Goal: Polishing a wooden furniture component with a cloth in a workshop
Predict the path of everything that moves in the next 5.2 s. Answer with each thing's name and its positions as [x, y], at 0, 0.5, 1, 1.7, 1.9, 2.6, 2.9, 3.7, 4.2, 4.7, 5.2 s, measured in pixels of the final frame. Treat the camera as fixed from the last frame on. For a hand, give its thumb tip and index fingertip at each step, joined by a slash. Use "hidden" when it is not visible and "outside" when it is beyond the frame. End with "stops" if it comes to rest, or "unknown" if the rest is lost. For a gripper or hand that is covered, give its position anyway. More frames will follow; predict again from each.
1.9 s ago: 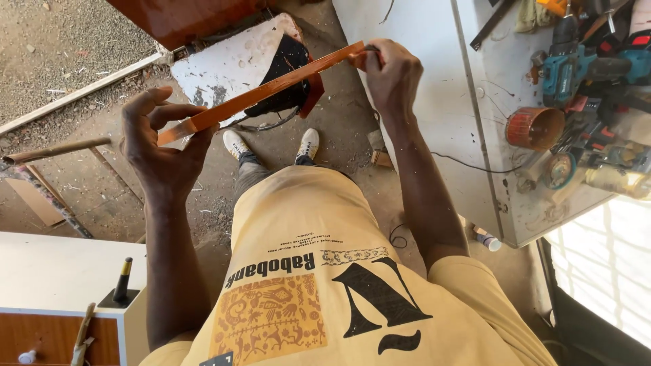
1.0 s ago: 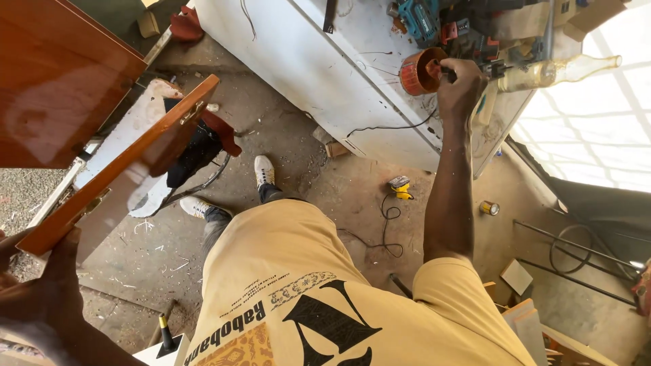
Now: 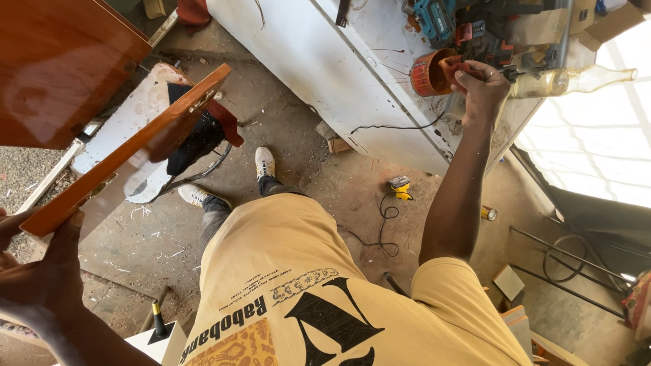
glossy orange-brown wooden panel: [128, 155] [124, 155] [125, 158] [125, 146] [109, 143] [84, 154] [63, 156] [51, 161] [54, 166] [55, 157] [59, 157]
orange-stained polishing cloth: [455, 71] [448, 71] [445, 73] [443, 76] [378, 71] [177, 90] [148, 95] [142, 95] [162, 80] [177, 64] [174, 67]
left hand: [73, 205]/[38, 210] [67, 207]/[32, 213] [70, 206]/[38, 216] [66, 203]/outside [47, 205]/outside [23, 221]/outside [11, 231]/outside outside [2, 232]/outside outside [4, 232]/outside
right hand: [454, 73]/[463, 64] [446, 72]/[453, 61] [446, 76]/[453, 63] [442, 78]/[449, 69] [375, 83]/[382, 69] [180, 90]/[178, 86] [158, 97]/[152, 90] [155, 99]/[146, 93] [171, 78]/[161, 72] [186, 68]/[176, 62] [184, 68]/[173, 66]

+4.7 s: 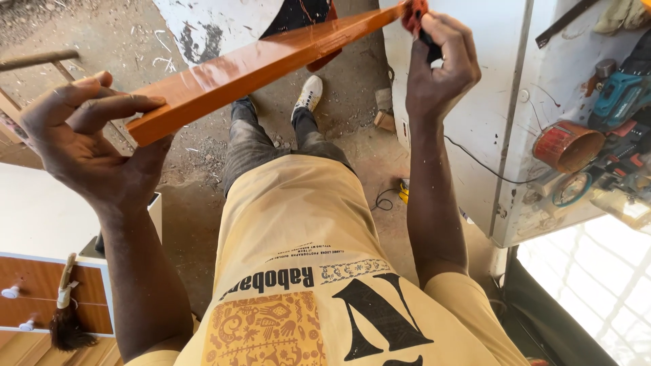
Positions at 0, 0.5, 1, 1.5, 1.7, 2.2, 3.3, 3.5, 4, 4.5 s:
glossy orange-brown wooden panel: [264, 64] [268, 65] [273, 83] [287, 89] [286, 92] [284, 97] [276, 102] [270, 102] [274, 96] [304, 82]
orange-stained polishing cloth: [417, 18] [412, 20] [430, 21] [435, 24] [430, 24] [426, 19] [357, 80] [385, 71] [512, 102] outside
left hand: [172, 116]/[86, 95] [175, 118]/[87, 99] [180, 123]/[93, 108] [188, 137]/[106, 127] [188, 138]/[110, 130] [188, 142]/[110, 135] [190, 139]/[117, 134] [189, 140]/[113, 130] [195, 135]/[121, 126] [230, 133]/[159, 111]
right hand: [420, 26]/[422, 18] [419, 26]/[416, 21] [432, 26]/[433, 22] [443, 22]/[443, 11] [438, 18]/[433, 17] [431, 12]/[429, 15] [365, 68]/[362, 64] [390, 60]/[388, 56] [503, 119]/[518, 97] [641, 214]/[650, 210]

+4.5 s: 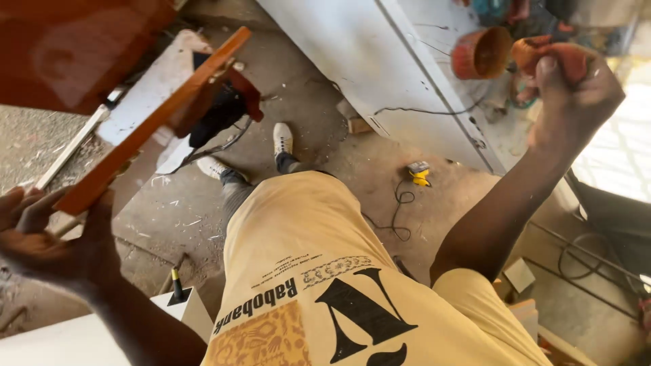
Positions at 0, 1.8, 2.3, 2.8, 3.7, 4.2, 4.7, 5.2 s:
glossy orange-brown wooden panel: [155, 124] hidden hidden hidden [112, 168] [100, 170] [98, 175] [100, 182]
orange-stained polishing cloth: [544, 58] [503, 52] [522, 47] [522, 36] [152, 169] [112, 204] [112, 195] [137, 158]
right hand: [536, 64]/[541, 55] [501, 50]/[513, 40] [519, 47]/[527, 50] [516, 39]/[517, 36] [151, 164]/[149, 154] [110, 200]/[106, 187] [114, 189]/[110, 177] [133, 152]/[136, 143]

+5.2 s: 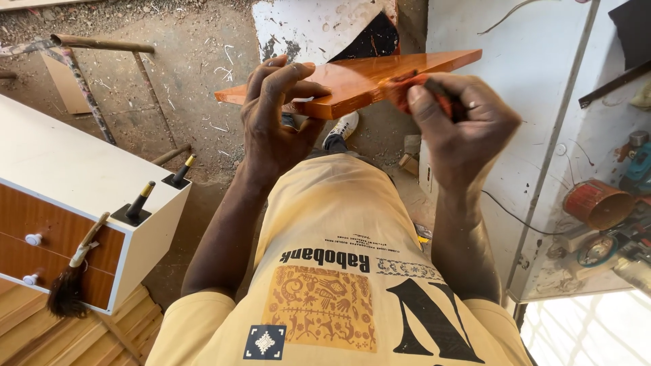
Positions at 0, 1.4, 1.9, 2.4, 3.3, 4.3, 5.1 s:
glossy orange-brown wooden panel: [354, 81] [369, 81] [357, 80] [357, 74] [364, 72] [346, 76] [330, 64]
orange-stained polishing cloth: [409, 91] [338, 136] [345, 128] [363, 103] [399, 82] [408, 67] [514, 109]
left hand: [314, 101]/[309, 77] [314, 101]/[298, 79] [312, 105]/[297, 82] [312, 104]/[287, 80] [289, 105]/[261, 89] [269, 109]/[228, 88] [249, 91]/[192, 65]
right hand: [416, 86]/[421, 81] [342, 137]/[355, 129] [349, 125]/[357, 116] [368, 105]/[374, 97] [408, 78]/[404, 74] [417, 59]/[414, 54] [518, 105]/[521, 111]

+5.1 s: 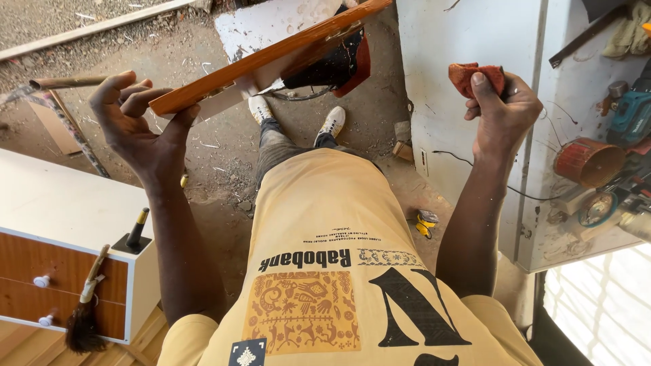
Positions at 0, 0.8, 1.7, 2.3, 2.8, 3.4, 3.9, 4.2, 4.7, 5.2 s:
glossy orange-brown wooden panel: [273, 61] [285, 56] [288, 67] [305, 66] [290, 51] [296, 48] [289, 40] stops
orange-stained polishing cloth: [474, 78] [550, 119] [600, 175] [617, 179] [611, 172] [435, 27] outside outside outside outside
left hand: [197, 101]/[129, 83] [209, 99]/[144, 68] [218, 106]/[174, 102] [231, 104]/[177, 80] [209, 93]/[148, 61] [225, 88]/[161, 57] [215, 90]/[154, 66] [212, 88]/[152, 64] [212, 91]/[153, 64] [208, 87]/[153, 59]
right hand: [476, 73]/[482, 79] [558, 121]/[554, 114] [601, 175]/[618, 172] [616, 181]/[617, 185] [618, 178]/[621, 175] [435, 34]/[445, 26] outside outside outside outside

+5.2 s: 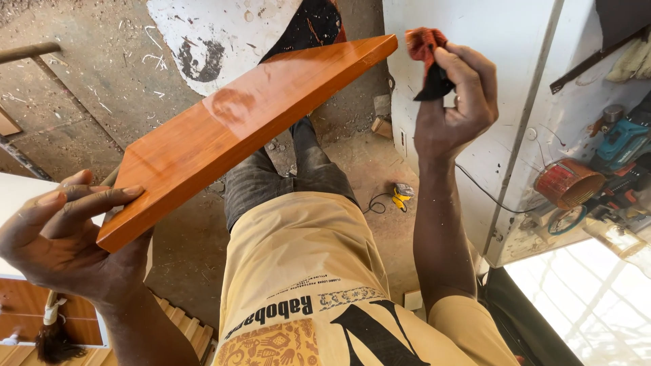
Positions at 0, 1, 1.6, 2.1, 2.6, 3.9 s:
glossy orange-brown wooden panel: [244, 124] [237, 121] [235, 121] [226, 127] [222, 143] [207, 174]
orange-stained polishing cloth: [428, 55] [378, 89] [371, 88] [320, 120] [317, 130] [272, 197]
left hand: [143, 211]/[52, 209] [151, 205]/[60, 211] [149, 202]/[53, 209] [145, 207]/[55, 215] [153, 221]/[71, 223] [136, 236]/[75, 244]
right hand: [429, 58]/[434, 52] [373, 95]/[385, 90] [365, 96]/[376, 91] [327, 126]/[338, 119] [315, 141]/[321, 130] [277, 198]/[275, 200]

